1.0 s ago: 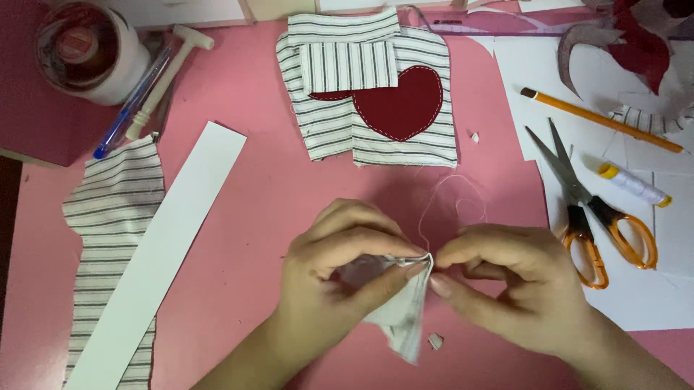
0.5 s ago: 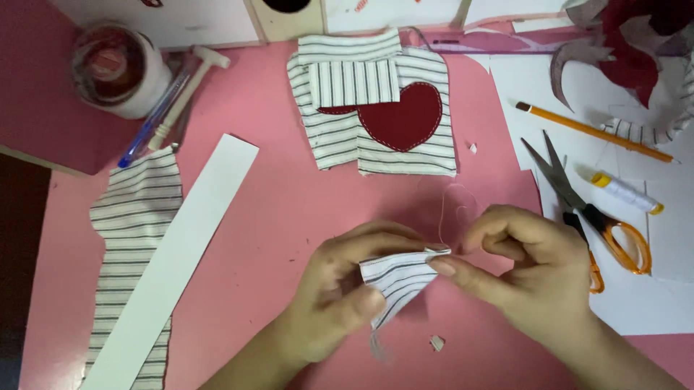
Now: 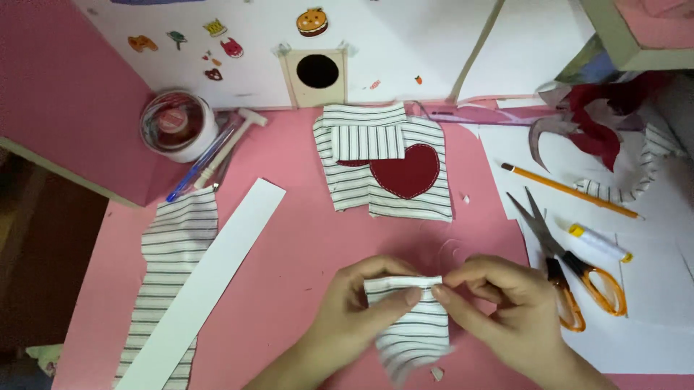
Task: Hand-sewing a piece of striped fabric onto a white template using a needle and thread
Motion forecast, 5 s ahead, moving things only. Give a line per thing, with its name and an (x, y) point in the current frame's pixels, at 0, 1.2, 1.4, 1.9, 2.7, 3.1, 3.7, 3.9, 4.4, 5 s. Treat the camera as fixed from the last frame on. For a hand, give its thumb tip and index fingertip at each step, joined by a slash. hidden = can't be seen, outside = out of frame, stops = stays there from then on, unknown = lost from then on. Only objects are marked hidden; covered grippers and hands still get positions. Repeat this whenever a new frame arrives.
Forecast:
striped fabric piece with white template: (412, 323) (391, 296) (397, 299) (406, 307) (406, 311) (409, 315) (403, 310) (404, 307) (406, 308) (409, 333)
sewing needle with white thread: (445, 277) (428, 300) (458, 272) (430, 284) (430, 283) (431, 285) (429, 286) (429, 286) (429, 285) (436, 281)
left hand: (422, 291)/(420, 284) (397, 257)/(400, 253) (402, 265)/(408, 256) (414, 279)/(418, 268) (413, 283)/(420, 277) (411, 286)/(421, 281) (418, 284)/(419, 270) (417, 281)/(420, 271) (417, 281)/(422, 273) (413, 304)/(425, 292)
right hand: (440, 291)/(448, 287) (430, 309)/(437, 291) (476, 269)/(462, 230) (440, 301)/(434, 299) (439, 298)/(437, 303) (442, 297)/(440, 302) (439, 300)/(436, 304) (438, 300)/(436, 305) (438, 299)/(435, 305) (444, 296)/(442, 290)

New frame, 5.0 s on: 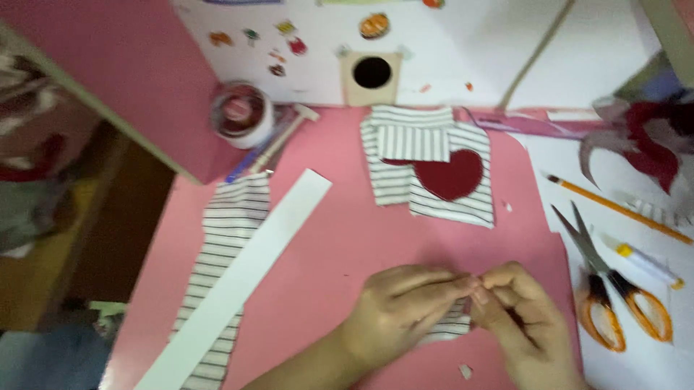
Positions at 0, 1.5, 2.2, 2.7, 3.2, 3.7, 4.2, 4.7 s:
striped fabric piece with white template: (451, 321) (439, 332) (420, 329) (428, 331) (425, 324) (425, 330) (425, 281) (431, 250)
sewing needle with white thread: (476, 281) (561, 232) (522, 231) (470, 268) (547, 210) (474, 260) (489, 257) hidden
left hand: (456, 295)/(470, 285) (468, 295)/(463, 282) (452, 282)/(449, 265) (461, 287)/(457, 271) (457, 282)/(450, 268) (464, 296)/(462, 259) (445, 274)/(461, 259) (456, 300)/(459, 268)
right hand: (482, 296)/(481, 290) (609, 219)/(609, 214) (536, 255)/(532, 242) (479, 288)/(475, 279) (559, 213)/(553, 213) (482, 288)/(474, 257) (490, 265)/(490, 270) (495, 257)/(493, 262)

